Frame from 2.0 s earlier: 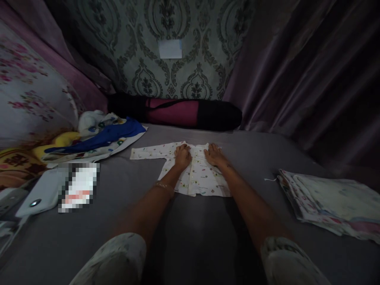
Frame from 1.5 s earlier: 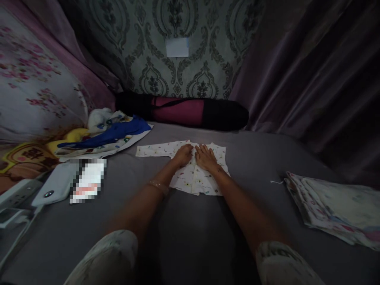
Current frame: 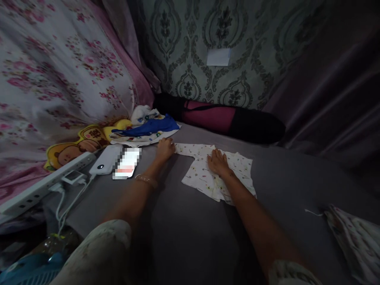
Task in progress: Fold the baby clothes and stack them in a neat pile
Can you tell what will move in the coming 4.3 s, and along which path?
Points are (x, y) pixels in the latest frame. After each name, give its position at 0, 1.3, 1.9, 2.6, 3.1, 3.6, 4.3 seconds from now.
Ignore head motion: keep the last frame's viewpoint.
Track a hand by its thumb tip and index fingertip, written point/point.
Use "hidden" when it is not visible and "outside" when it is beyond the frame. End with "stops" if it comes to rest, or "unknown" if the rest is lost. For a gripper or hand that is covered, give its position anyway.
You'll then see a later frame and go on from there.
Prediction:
left hand: (173, 144)/(172, 140) (169, 144)/(169, 143) (191, 127)/(188, 128) (213, 137)/(216, 142) (204, 154)/(207, 147) (216, 153)/(220, 147) (218, 155)/(215, 148)
right hand: (209, 156)/(214, 150) (199, 152)/(199, 151) (197, 151)/(200, 146) (228, 150)/(225, 152) (234, 158)/(233, 157) (227, 157)/(228, 149) (222, 158)/(222, 152)

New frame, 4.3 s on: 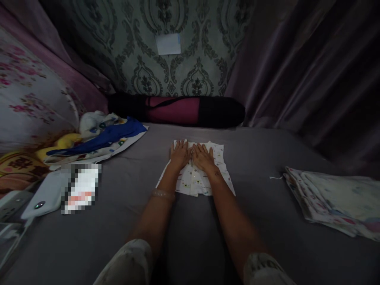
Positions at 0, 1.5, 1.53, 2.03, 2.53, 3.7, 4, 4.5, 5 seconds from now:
white patterned baby shirt: (197, 169) (196, 167) (196, 167) (197, 167) (196, 168) (197, 170) (197, 169) (196, 168) (198, 156)
left hand: (190, 148)/(187, 142) (185, 148)/(180, 142) (186, 148)/(180, 142) (185, 175)/(185, 163) (188, 182)/(189, 167) (166, 189)/(167, 191) (167, 189)/(166, 192) (168, 184)/(173, 180) (172, 160)/(180, 153)
right hand: (194, 151)/(194, 145) (210, 148)/(215, 145) (211, 147)/(214, 144) (205, 175)/(202, 164) (201, 182)/(198, 168) (227, 197)/(215, 193) (229, 195)/(215, 194) (220, 189)/(214, 187) (224, 169)/(211, 159)

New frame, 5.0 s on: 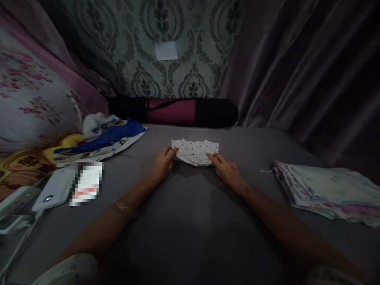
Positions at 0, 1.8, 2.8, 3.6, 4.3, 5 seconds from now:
right hand: (218, 164)/(206, 155) (219, 145)/(220, 140) (193, 151)/(192, 144) (194, 150)/(194, 143) (198, 148)/(198, 143) (208, 147)/(212, 142)

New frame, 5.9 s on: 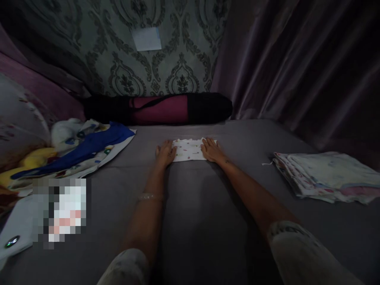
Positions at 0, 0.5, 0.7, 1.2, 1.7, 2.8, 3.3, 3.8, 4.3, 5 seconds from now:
left hand: (175, 147)/(174, 142) (174, 147)/(173, 140) (173, 147)/(173, 140) (170, 146)/(171, 139) (163, 144)/(164, 137) (159, 144)/(161, 137) (158, 140)/(160, 137) (169, 140)/(170, 136) stops
right hand: (202, 146)/(203, 140) (192, 146)/(193, 140) (192, 146)/(193, 141) (183, 148)/(184, 141) (177, 147)/(179, 140) (168, 148)/(170, 141) (162, 152)/(162, 144) (180, 147)/(179, 139) (179, 151)/(178, 144) (188, 149)/(187, 142)

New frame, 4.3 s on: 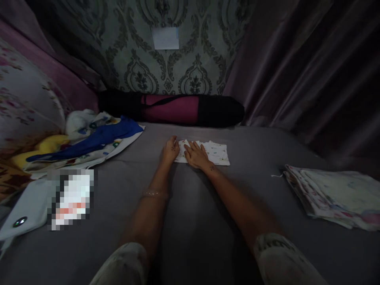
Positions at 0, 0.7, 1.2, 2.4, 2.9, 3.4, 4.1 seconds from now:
white patterned baby shirt: (200, 153) (199, 153) (200, 152) (199, 153) (198, 152) (198, 152) (201, 145)
left hand: (176, 142)/(177, 136) (177, 142)/(177, 137) (178, 143)/(179, 138) (186, 148)/(185, 144) (179, 147)/(182, 143) (182, 147)/(183, 142) (177, 142)/(180, 137)
right hand: (185, 152)/(185, 145) (194, 151)/(194, 144) (203, 150)/(203, 144) (214, 149)/(209, 146) (217, 152)/(214, 146) (218, 149)/(215, 144) (230, 146)/(222, 141)

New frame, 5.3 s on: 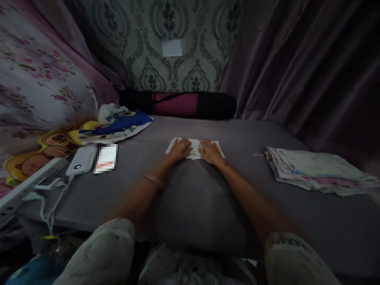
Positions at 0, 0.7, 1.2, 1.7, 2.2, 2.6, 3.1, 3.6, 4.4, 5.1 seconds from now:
left hand: (191, 149)/(191, 144) (191, 143)/(192, 139) (192, 147)/(193, 142) (193, 147)/(192, 142) (190, 143)/(189, 139) (189, 145)/(187, 141) (184, 144)/(182, 140) (181, 143)/(182, 139) (184, 145)/(187, 142) (182, 144)/(186, 141)
right hand: (200, 149)/(200, 142) (197, 144)/(196, 139) (194, 147)/(194, 141) (197, 147)/(198, 141) (200, 145)/(201, 139) (199, 147)/(201, 141) (205, 145)/(208, 141) (207, 144)/(210, 139) (200, 146)/(202, 140) (191, 145)/(194, 140)

